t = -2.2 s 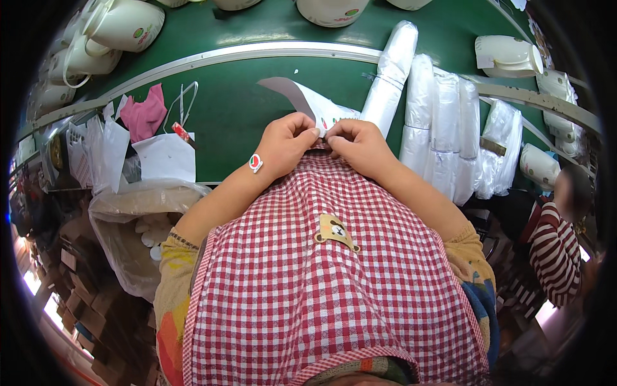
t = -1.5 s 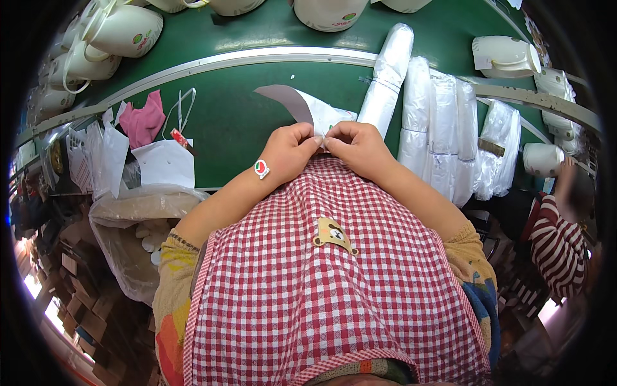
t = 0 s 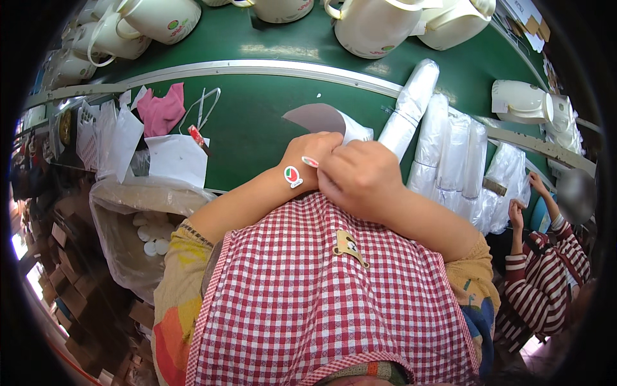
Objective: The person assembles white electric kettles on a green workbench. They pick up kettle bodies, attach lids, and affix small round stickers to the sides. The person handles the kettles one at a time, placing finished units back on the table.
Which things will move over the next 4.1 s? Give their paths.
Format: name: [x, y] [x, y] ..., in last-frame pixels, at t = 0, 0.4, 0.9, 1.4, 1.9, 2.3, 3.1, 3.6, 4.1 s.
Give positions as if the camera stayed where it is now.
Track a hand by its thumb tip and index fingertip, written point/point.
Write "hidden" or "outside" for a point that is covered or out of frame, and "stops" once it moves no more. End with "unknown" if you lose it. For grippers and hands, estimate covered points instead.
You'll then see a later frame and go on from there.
white sticker backing sheet: [330, 122] [321, 128] [309, 125] [313, 127] [316, 131] [297, 121] [309, 114] [318, 123] [319, 100]
round red and green sticker: [310, 162] [286, 158] [272, 155] [283, 165] [284, 165] [295, 168] [286, 159] [279, 150] [302, 124]
round red and green sticker: hidden hidden hidden hidden [359, 129] [301, 145] [292, 139] [284, 130] [305, 109]
round red and green sticker: hidden hidden hidden hidden hidden hidden hidden [373, 127] [286, 154]
left hand: [343, 162]/[334, 153] [328, 143]/[320, 144] [322, 137]/[331, 129] [332, 143]/[334, 142] [329, 145]/[332, 143] [338, 147]/[341, 137] [335, 148]/[337, 145] [327, 139]/[328, 131] [341, 136]/[341, 127]
right hand: [323, 171]/[329, 169] [363, 149]/[365, 126] [345, 155]/[340, 141] [343, 154]/[345, 144] [368, 137]/[364, 131] [327, 158]/[313, 149] [351, 156]/[346, 150] [381, 134]/[376, 132] [321, 163]/[316, 149]

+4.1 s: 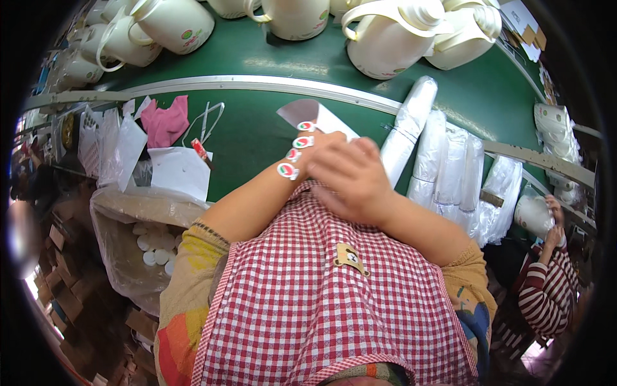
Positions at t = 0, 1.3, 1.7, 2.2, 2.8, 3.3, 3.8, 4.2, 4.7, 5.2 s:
white sticker backing sheet: [320, 118] [309, 121] [333, 111] [326, 111] [314, 110] [308, 114] [331, 114] [316, 122] [313, 121] [306, 110]
round red and green sticker: [303, 142] [292, 175] [309, 144] [284, 144] [289, 159] [291, 164] [299, 147] [284, 149] [290, 156] [299, 165]
round red and green sticker: [307, 126] [296, 156] [312, 126] [288, 128] [291, 145] [291, 149] [299, 136] [289, 136] [294, 141] [301, 146]
round red and green sticker: [287, 171] [276, 202] [294, 172] [272, 173] [275, 188] [279, 192] [286, 176] [272, 178] [278, 184] [283, 192]
round red and green sticker: hidden hidden hidden [256, 185] [258, 199] [261, 201] [268, 188] [256, 190] [259, 195] [264, 199]
round red and green sticker: hidden hidden hidden hidden hidden hidden [306, 167] [291, 173] [296, 181] [304, 190]
left hand: [341, 154]/[341, 145] [338, 157]/[343, 156] [351, 130]/[353, 131] [328, 124]/[330, 115] [338, 143]/[333, 130] [340, 145]/[336, 136] [342, 131]/[342, 127] [327, 128]/[327, 126] [338, 138]/[340, 138] [344, 147]/[344, 143]
right hand: [322, 181]/[318, 168] [354, 159]/[349, 158] [322, 169]/[316, 161] [355, 151]/[362, 129] [344, 159]/[348, 152] [353, 158]/[352, 154] [316, 180]/[310, 167] [348, 164]/[360, 137] [352, 161]/[353, 148] [359, 157]/[355, 151]

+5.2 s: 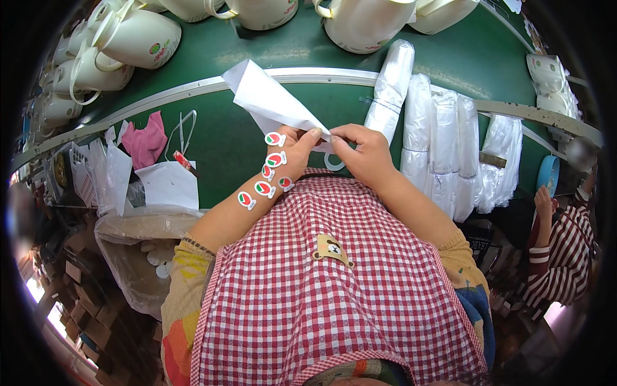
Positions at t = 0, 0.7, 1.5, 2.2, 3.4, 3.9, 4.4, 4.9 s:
white sticker backing sheet: [272, 101] [318, 85] [293, 116] [277, 101] [304, 90] [263, 102] [263, 99] [269, 102]
round red and green sticker: [276, 159] [273, 156] [270, 151] [283, 159] [285, 123] [264, 156] [268, 162] [267, 163]
round red and green sticker: [275, 139] [274, 136] [273, 133] [284, 139] [285, 109] [265, 136] [268, 141] [266, 142]
round red and green sticker: [264, 189] [291, 191] [262, 182] [269, 187] [273, 154] [255, 186] [258, 192] [258, 192]
round red and green sticker: [247, 200] [268, 201] [246, 196] [251, 198] [258, 169] [239, 200] stops
round red and green sticker: hidden hidden hidden [259, 177] hidden [246, 178] stops
round red and green sticker: hidden hidden hidden hidden [245, 188] [227, 217] stops
left hand: [319, 131]/[320, 127] [340, 150]/[340, 140] [313, 123]/[324, 124] [330, 136]/[333, 135] [327, 112]/[327, 106] [307, 124]/[311, 123] [309, 129]/[313, 126] [308, 130]/[309, 123]
right hand: [336, 140]/[332, 134] [281, 174]/[277, 170] [335, 149]/[338, 134] [340, 145]/[341, 139] [280, 193]/[266, 176] [322, 145]/[321, 131] [334, 143]/[330, 137] [345, 132]/[339, 130]

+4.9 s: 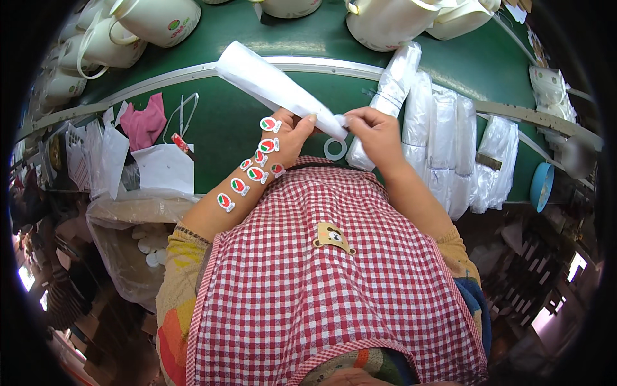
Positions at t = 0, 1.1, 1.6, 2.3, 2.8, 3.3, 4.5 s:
white sticker backing sheet: [275, 87] [173, 67] [246, 82] stops
white kettle with lid: [389, 21] [389, 21] [389, 21] outside [383, 24] [367, 32] [371, 26]
round red and green sticker: [269, 146] hidden hidden [323, 37] [309, 64] [329, 65] [338, 67]
round red and green sticker: [270, 124] hidden hidden [330, 19] [320, 43] [339, 43] [346, 42]
round red and green sticker: [257, 175] hidden hidden [304, 64] [285, 96] [301, 98] [311, 100]
round red and green sticker: [239, 186] hidden hidden [283, 77] [263, 110] [277, 113] [286, 115]
round red and green sticker: [278, 170] hidden hidden [327, 63] [309, 92] [327, 95] [337, 96]
round red and green sticker: [246, 164] hidden hidden [292, 55] [272, 85] [286, 86] [294, 86]
round red and green sticker: [226, 202] [173, 188] [199, 145] [267, 95] [247, 129] [259, 133] [265, 134]
round red and green sticker: [340, 121] [188, 169] [229, 136] [301, 91] [281, 124] [293, 127] [301, 128]
left hand: [313, 115]/[313, 109] [178, 97]/[184, 91] [307, 52]/[307, 47] [382, 22]/[373, 27] [372, 52]/[366, 53] [385, 57]/[374, 59] [390, 53]/[383, 49]
right hand: [349, 119]/[343, 117] [377, 131]/[374, 123] [462, 36]/[465, 26] [421, 6]/outside [413, 55]/[404, 1] [421, 61]/[408, 13] [415, 40]/outside

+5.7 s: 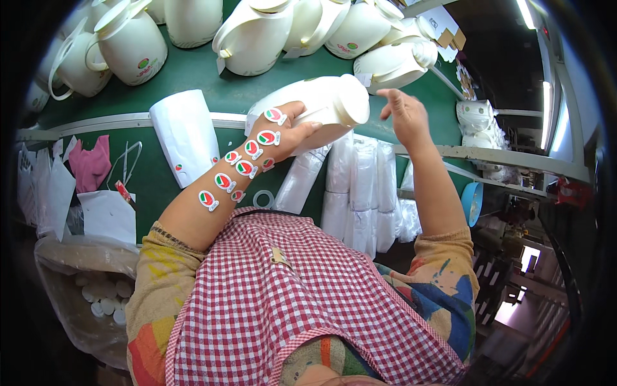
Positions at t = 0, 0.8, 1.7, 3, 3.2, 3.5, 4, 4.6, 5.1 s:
white kettle with lid: [308, 114] [302, 113] [295, 116] [277, 136] [282, 135] [334, 114] [419, 108] [421, 115] [421, 115]
white kettle with lid: [393, 66] [393, 66] [393, 66] [393, 66] [393, 66] [393, 66] [393, 66] [399, 67] [379, 93]
round red and green sticker: [269, 138] [269, 146] [289, 145] [257, 107] [250, 119] [302, 176] [331, 91] [376, 69] [317, 101]
round red and green sticker: [275, 116] [274, 122] [311, 129] [285, 162] [287, 166] hidden hidden hidden hidden
round red and green sticker: [246, 168] [247, 175] [264, 173] [214, 138] [208, 145] [267, 191] [304, 101] [361, 79] [301, 119]
round red and green sticker: [225, 182] [226, 188] [241, 187] [198, 161] [192, 168] [243, 196] [284, 105] [347, 79] [286, 121]
round red and green sticker: [268, 164] [270, 171] [286, 173] hidden hidden hidden hidden hidden hidden
round red and green sticker: [232, 157] [233, 162] [250, 162] hidden hidden [259, 171] [296, 87] [297, 93] [298, 102]
round red and green sticker: [208, 200] [209, 204] [222, 205] hidden hidden [221, 207] [261, 114] [332, 85] [274, 128]
round red and green sticker: [237, 196] [239, 200] [251, 202] hidden hidden hidden hidden hidden hidden
left hand: [313, 124]/[305, 121] [316, 129]/[305, 123] [333, 139]/[326, 130] [292, 86]/[292, 85] [299, 96]/[298, 97] [346, 174]/[351, 162] [357, 97]/[357, 87] [404, 77]/[399, 79] [367, 109]/[357, 108]
right hand: [375, 100]/[380, 81] [335, 109]/[341, 72] [326, 129]/[329, 124] [286, 162]/[299, 164] [299, 182]/[312, 182] [356, 155]/[348, 144] [425, 101]/[420, 100] [407, 122]/[425, 126] [436, 108]/[435, 81]

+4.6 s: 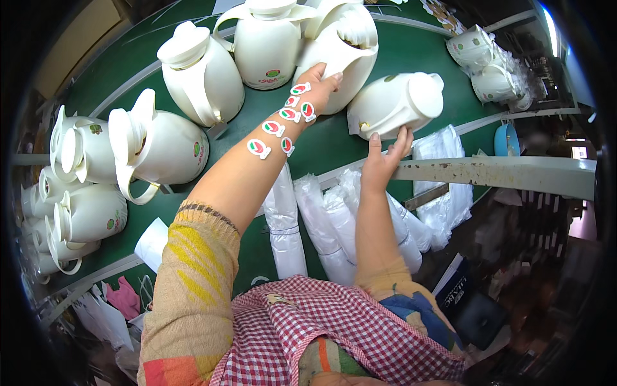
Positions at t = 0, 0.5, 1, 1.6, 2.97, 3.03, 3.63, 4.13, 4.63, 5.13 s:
white kettle with lid: [337, 58] [291, 168] [248, 266] [240, 269] [239, 268] [241, 267] [252, 254] [247, 264] [239, 268] [238, 257]
round red and green sticker: [301, 89] [202, 258] [207, 314] [212, 306] [227, 301] [231, 302] [231, 298] [227, 301] [250, 297] [234, 333]
round red and green sticker: [289, 115] [198, 288] [206, 335] [212, 325] [222, 322] [226, 323] [227, 319] [223, 322] [244, 319] [247, 313]
round red and green sticker: [273, 128] [185, 302] [198, 345] [206, 335] [213, 331] [216, 331] [218, 329] [214, 331] [232, 328] [234, 322]
round red and green sticker: [197, 233] [184, 277] [194, 328] [202, 321] [209, 315] [212, 316] [214, 313] [210, 315] [229, 311] [231, 306]
round red and green sticker: [258, 149] [179, 317] [194, 355] [202, 347] [208, 342] [210, 342] [212, 340] [209, 342] [223, 339] [226, 334]
left hand: [341, 76]/[340, 80] [262, 227]/[262, 215] [244, 300]/[248, 285] [240, 293]/[243, 287] [251, 298]/[252, 285] [254, 298]/[254, 284] [254, 292]/[256, 279] [252, 294]/[254, 281] [267, 285]/[262, 273] [273, 283]/[269, 269]
right hand: [377, 137]/[405, 128] [362, 181]/[361, 92] [288, 273]/[271, 240] [263, 280]/[251, 220] [269, 276]/[242, 240] [263, 267]/[245, 223] [288, 255]/[294, 195] [279, 279]/[267, 219] [236, 267]/[220, 244] [238, 332]/[236, 330]

